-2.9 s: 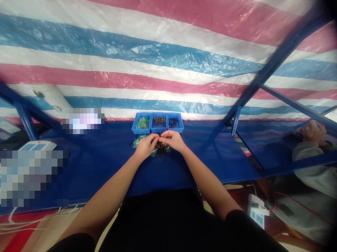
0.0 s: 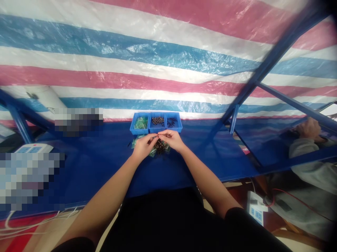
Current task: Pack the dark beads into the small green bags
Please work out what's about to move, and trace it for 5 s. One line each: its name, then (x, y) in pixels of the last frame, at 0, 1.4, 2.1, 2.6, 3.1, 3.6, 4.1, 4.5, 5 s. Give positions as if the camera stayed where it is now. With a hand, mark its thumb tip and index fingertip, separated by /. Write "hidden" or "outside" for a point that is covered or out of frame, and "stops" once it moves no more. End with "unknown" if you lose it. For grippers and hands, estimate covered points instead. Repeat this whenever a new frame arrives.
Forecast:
small black piece: (158, 135) (159, 135) (158, 135) (158, 135) (158, 134) (157, 135) (158, 135) (169, 128) hidden
right hand: (160, 137)/(158, 134) (160, 138)/(159, 135) (160, 138)/(159, 134) (160, 138)/(158, 134) (159, 138)/(158, 134) (160, 138)/(158, 134) (160, 138)/(158, 135) (168, 131)/(168, 128) (171, 130)/(170, 130)

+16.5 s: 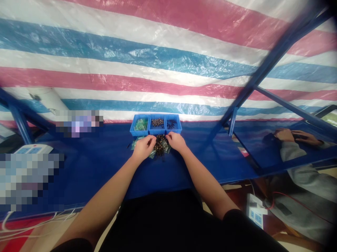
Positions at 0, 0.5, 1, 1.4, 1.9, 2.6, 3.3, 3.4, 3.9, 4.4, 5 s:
small black piece: (166, 136) (158, 136) stops
right hand: (167, 136)/(168, 138) (160, 136)/(160, 139) (160, 139)/(158, 137) stops

